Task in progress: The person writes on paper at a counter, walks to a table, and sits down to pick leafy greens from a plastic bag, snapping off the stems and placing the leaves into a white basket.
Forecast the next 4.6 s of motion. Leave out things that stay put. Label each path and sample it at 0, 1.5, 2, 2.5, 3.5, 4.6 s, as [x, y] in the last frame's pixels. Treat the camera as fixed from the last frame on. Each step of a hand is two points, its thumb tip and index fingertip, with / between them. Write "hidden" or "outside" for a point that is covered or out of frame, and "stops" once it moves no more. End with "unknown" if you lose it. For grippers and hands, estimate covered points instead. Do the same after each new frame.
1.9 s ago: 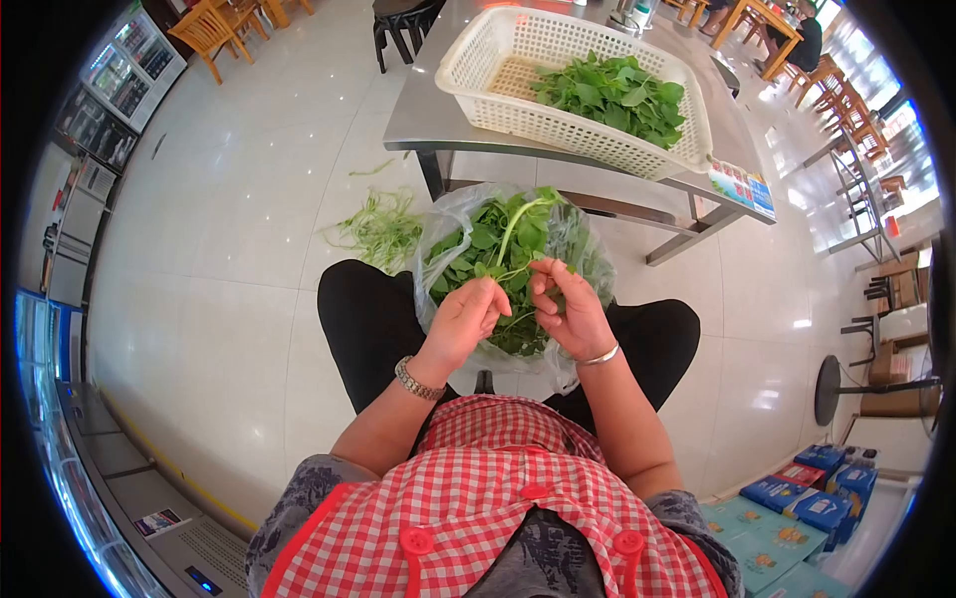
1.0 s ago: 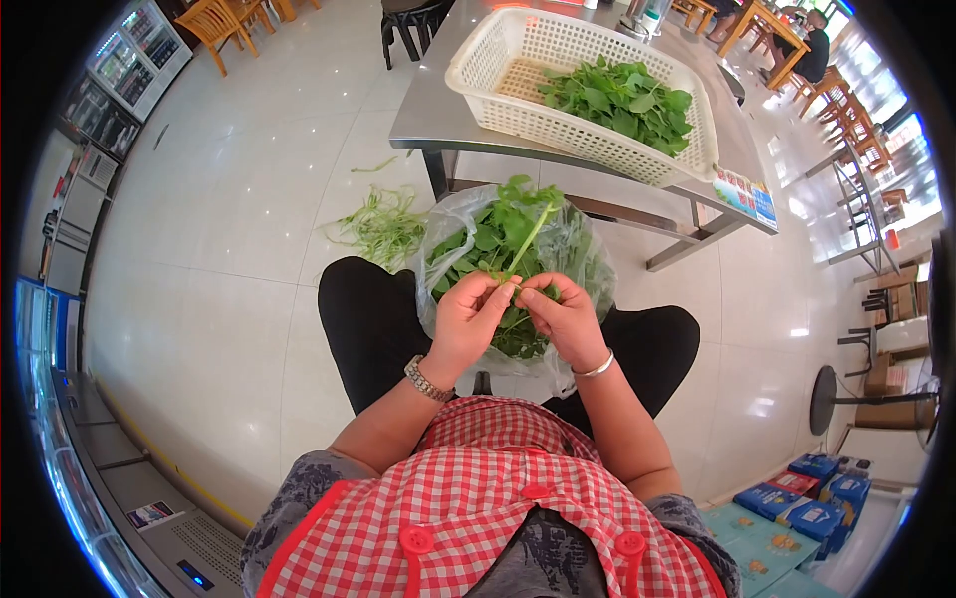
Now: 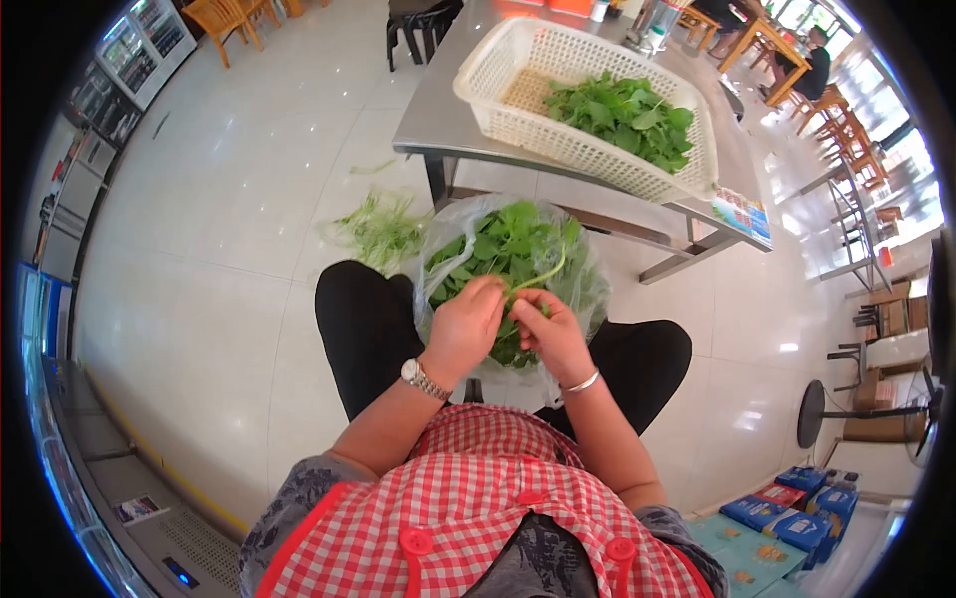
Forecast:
leafy green stem with a curved pale stalk: [538, 278] [495, 276] [494, 270] [485, 277] [479, 214] [494, 192]
left hand: [500, 307]/[501, 297] [481, 291]/[481, 285] [490, 292]/[489, 253] [475, 297]/[485, 257] [457, 268]/[465, 269] [445, 215]/[449, 242]
right hand: [519, 306]/[517, 303] [494, 285]/[496, 273] [497, 290]/[498, 278] [484, 298]/[484, 293] [628, 117]/[639, 103] [516, 230]/[499, 237]

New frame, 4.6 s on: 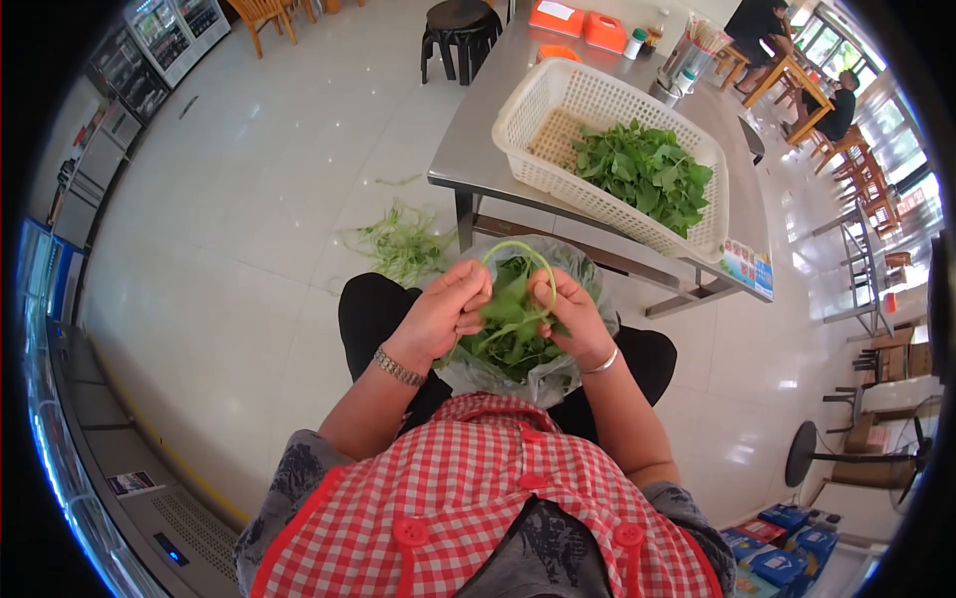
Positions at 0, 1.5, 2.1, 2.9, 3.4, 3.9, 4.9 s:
leafy green stem with a curved pale stalk: [523, 251] [483, 256] [499, 311] [513, 305] [520, 323] [523, 331] [511, 313]
left hand: [479, 269]/[481, 293] [434, 228]/[428, 225] [456, 252]/[437, 255] [508, 292]/[508, 293] [518, 301]/[521, 306] [521, 310]/[525, 315] [500, 285]/[509, 287]
right hand: [539, 287]/[523, 290] [515, 306]/[506, 312] [507, 304]/[506, 300] [519, 299]/[514, 292] [531, 303]/[520, 306] [526, 316]/[509, 315] [532, 313]/[514, 306]

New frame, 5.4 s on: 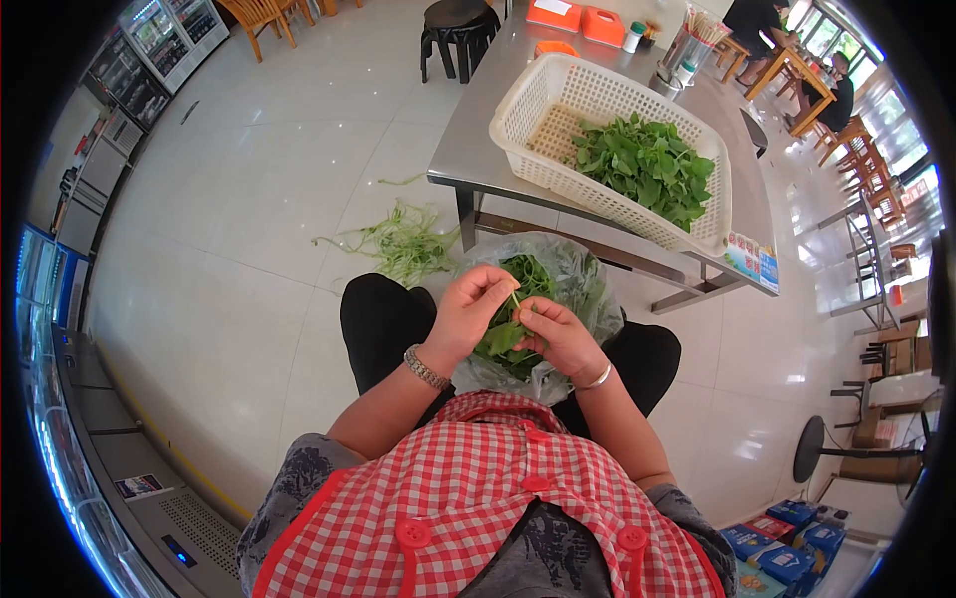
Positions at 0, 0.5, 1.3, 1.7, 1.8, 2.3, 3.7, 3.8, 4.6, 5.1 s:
leafy green stem with a curved pale stalk: [512, 311] [562, 244] hidden hidden hidden hidden hidden hidden hidden hidden
long branching leafy green stem: hidden hidden hidden [555, 306] [554, 300] [506, 294] [396, 234] [400, 235] [502, 283] [520, 285]
left hand: [506, 286]/[511, 289] [463, 249]/[462, 244] [487, 291]/[479, 291] [527, 317]/[535, 285] [539, 320]/[549, 286] [555, 306]/[556, 293] [392, 226]/[407, 219] [402, 226]/[418, 219] [501, 277]/[519, 276] [529, 311]/[536, 277]
right hand: [527, 309]/[517, 310] [591, 234]/[583, 239] [526, 302]/[533, 295] [576, 292]/[572, 305] [575, 293]/[570, 305] [551, 269]/[531, 264] [564, 328]/[561, 310] [560, 337]/[558, 315] [540, 297]/[529, 294] [538, 300]/[540, 288]

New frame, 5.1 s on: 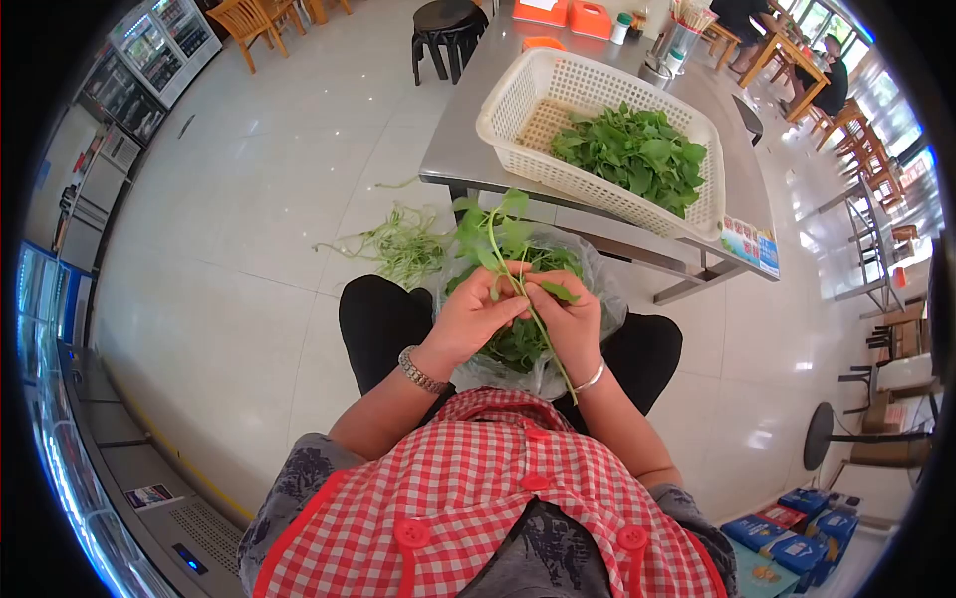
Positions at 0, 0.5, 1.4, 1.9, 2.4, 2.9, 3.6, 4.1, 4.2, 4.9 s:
long branching leafy green stem: [511, 277] [509, 273] [476, 252] [484, 260] [473, 242] [490, 250] [496, 257] [499, 282] [498, 279] [508, 281]
left hand: [521, 302]/[527, 268] [521, 302]/[520, 267] [497, 274]/[497, 244] [499, 277]/[508, 263] [464, 239]/[471, 232] [514, 274]/[517, 266] [501, 266]/[502, 253] [498, 272]/[501, 281] stops
right hand: [530, 291]/[531, 280] [545, 282]/[546, 266] [645, 171]/[651, 150] [532, 237]/[528, 223] [647, 142]/[654, 120] [554, 219]/[545, 187] [533, 260]/[534, 253] [590, 219]/[580, 220] [643, 171]/[642, 157] [518, 292]/[510, 303]

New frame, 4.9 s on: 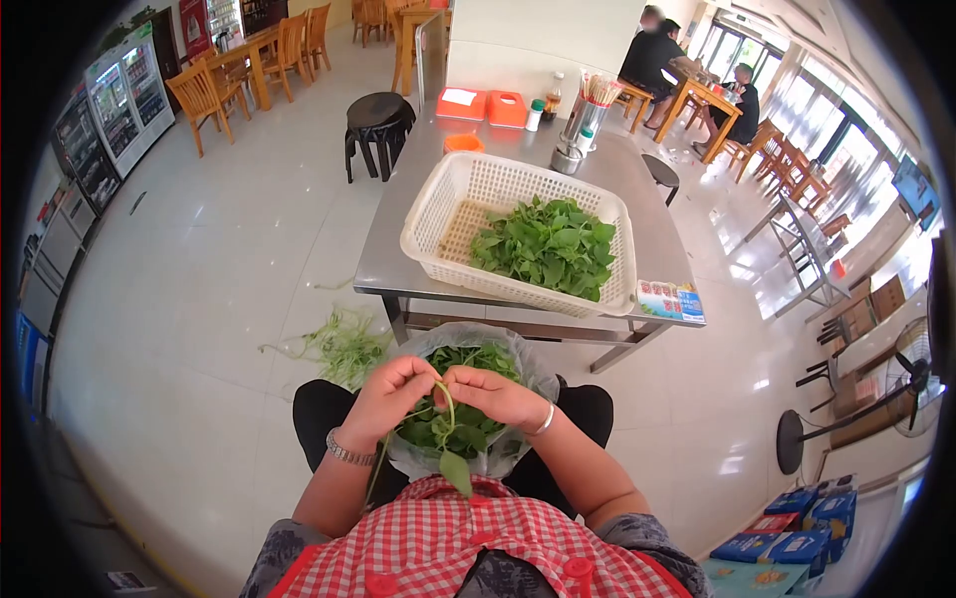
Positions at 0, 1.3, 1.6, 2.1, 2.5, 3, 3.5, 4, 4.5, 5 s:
long branching leafy green stem: [439, 384] [413, 353] [413, 355] [427, 382] [438, 391] [445, 417] [424, 376] [429, 364] [440, 380] [435, 374]
left hand: [429, 376]/[435, 384] [393, 343]/[402, 359] [392, 346]/[402, 359] [413, 367]/[420, 350] [429, 388]/[427, 386] [439, 414]/[437, 412] [419, 370]/[418, 373] [417, 358]/[424, 359] [431, 379]/[438, 378] [427, 373]/[429, 373]
right hand: [448, 393]/[443, 403] [451, 380]/[436, 367] [447, 388]/[436, 392] [447, 395]/[429, 397] [443, 401]/[444, 385] [458, 422]/[452, 423] [505, 309]/[502, 300] [452, 360]/[437, 355] [454, 379]/[431, 381] [448, 369]/[447, 378]

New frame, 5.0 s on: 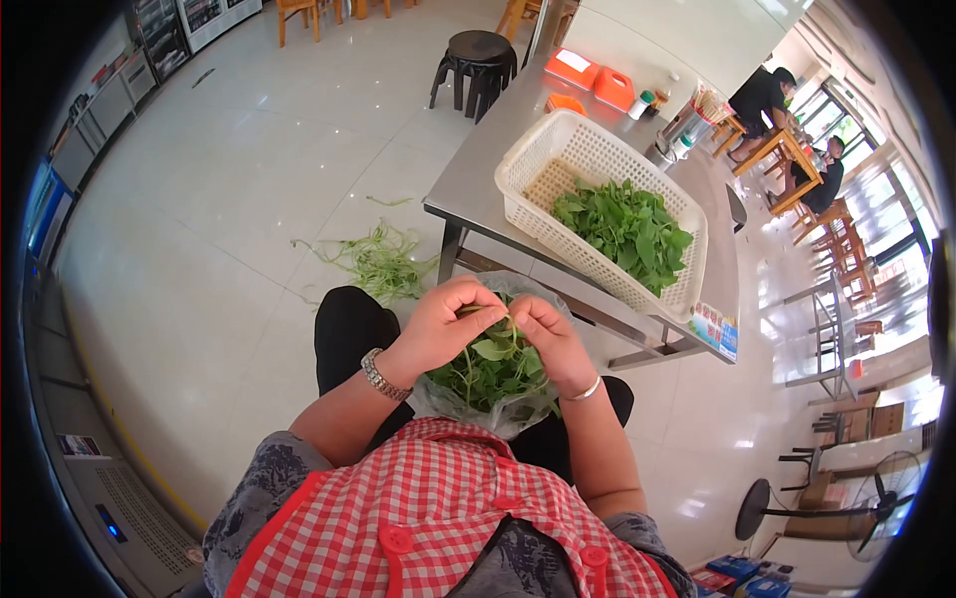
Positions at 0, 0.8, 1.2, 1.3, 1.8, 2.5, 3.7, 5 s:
long branching leafy green stem: [503, 317] [505, 328] [496, 317] [495, 318] [445, 315] hidden hidden hidden
thin green stem with a leafy tip: hidden hidden hidden hidden hidden hidden [486, 381] [492, 353]
left hand: [496, 313]/[497, 313] [498, 307]/[502, 320] [490, 297]/[493, 301] [490, 298]/[491, 301] [451, 276]/[451, 274] [395, 253]/[390, 230] [484, 382]/[483, 378] [458, 310]/[465, 317]
right hand: [519, 316]/[513, 325] [524, 319]/[512, 333] [522, 319]/[498, 323] [523, 320]/[499, 327] [553, 317]/[544, 319] [551, 330]/[556, 326] [514, 376]/[520, 352] [658, 251]/[661, 246]

